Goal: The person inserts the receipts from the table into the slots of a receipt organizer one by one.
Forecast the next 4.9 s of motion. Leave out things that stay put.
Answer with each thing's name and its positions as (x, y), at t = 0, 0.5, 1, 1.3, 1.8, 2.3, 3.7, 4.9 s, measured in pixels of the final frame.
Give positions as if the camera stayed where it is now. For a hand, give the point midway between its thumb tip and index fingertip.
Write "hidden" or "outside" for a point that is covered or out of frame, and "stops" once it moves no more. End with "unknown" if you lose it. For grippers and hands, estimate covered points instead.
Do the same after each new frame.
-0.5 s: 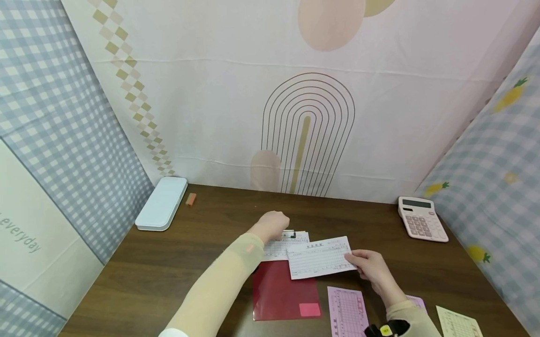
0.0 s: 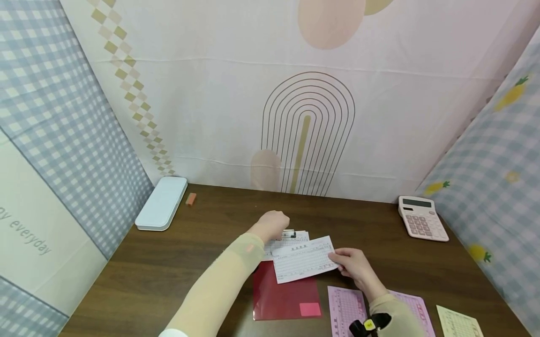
white receipt: (304, 259) (297, 262) (291, 262) (287, 257) (283, 259) (285, 254) (285, 249) (285, 245)
right hand: (331, 255) (325, 257) (319, 256) (313, 253) (309, 254) (311, 253) (308, 249) (308, 244)

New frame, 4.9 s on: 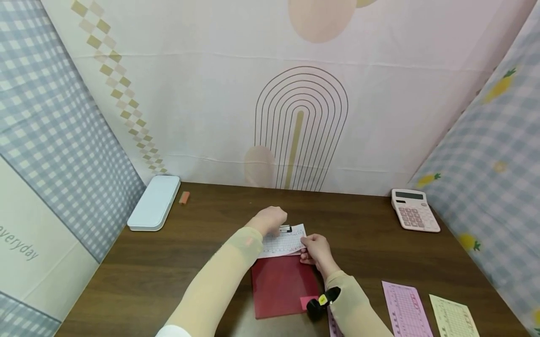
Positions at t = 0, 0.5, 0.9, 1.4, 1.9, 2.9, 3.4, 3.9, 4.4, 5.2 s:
pink receipt: (333, 326) (333, 326) (333, 326) (333, 326) (333, 326) (351, 319) (354, 313) (353, 320) (343, 318) (351, 320)
right hand: (303, 240) (303, 240) (305, 240) (311, 245) (327, 259) (346, 282) (347, 282) (350, 286) (353, 285) (360, 282)

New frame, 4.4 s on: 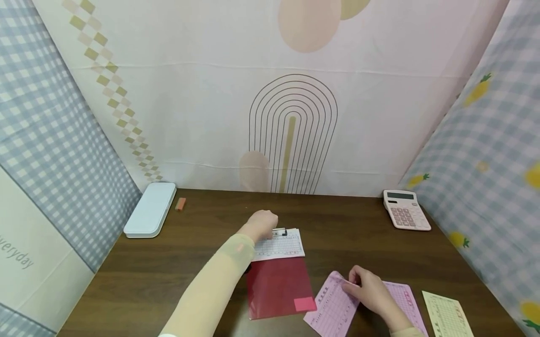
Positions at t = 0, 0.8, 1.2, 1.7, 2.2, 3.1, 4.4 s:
pink receipt: (334, 307) (341, 307) (348, 302) (354, 295) (339, 285) (295, 265) (280, 259)
red clipboard receipt organizer: (279, 276) (280, 277) (280, 277) (280, 276) (280, 277) (276, 297) (281, 283)
right hand: (348, 285) (355, 281) (363, 276) (373, 268) (362, 258) (323, 254) (307, 251)

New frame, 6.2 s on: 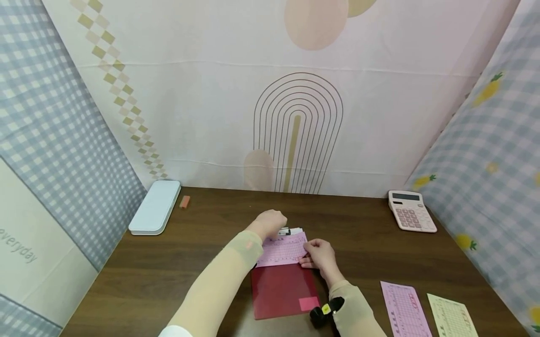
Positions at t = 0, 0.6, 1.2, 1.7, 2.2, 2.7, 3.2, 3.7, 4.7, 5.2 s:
right hand: (306, 245) (306, 243) (304, 242) (303, 242) (303, 243) (312, 240) (322, 247) (340, 255) (387, 279) (398, 283)

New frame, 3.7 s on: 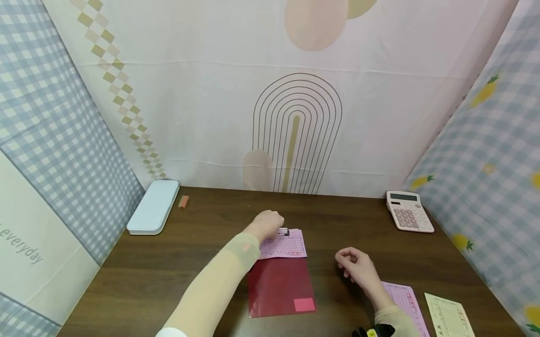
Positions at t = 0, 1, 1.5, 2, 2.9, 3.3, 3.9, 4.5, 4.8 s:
right hand: (338, 255) (385, 279) (396, 282) (394, 287) (392, 286) (392, 288) (397, 289) stops

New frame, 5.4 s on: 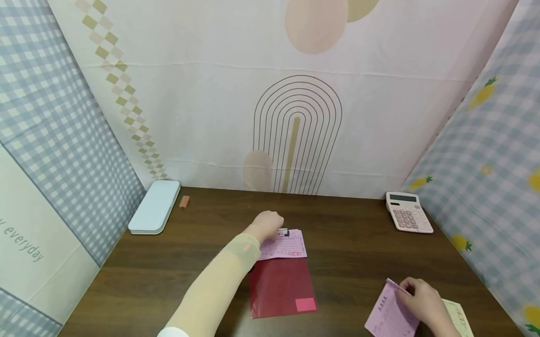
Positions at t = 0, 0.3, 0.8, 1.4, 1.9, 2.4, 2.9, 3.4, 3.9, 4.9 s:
pink receipt: (393, 314) (390, 309) (383, 311) (386, 320) (375, 307) (364, 292) (335, 280) (315, 275) (299, 270) (283, 261)
red clipboard receipt organizer: (282, 276) (281, 277) (281, 276) (282, 276) (282, 276) (281, 276) (281, 277) (274, 278) (277, 298) (281, 283)
right hand: (400, 290) (401, 284) (399, 289) (400, 299) (399, 294) (391, 280) (360, 268) (340, 263) (325, 258) (306, 252)

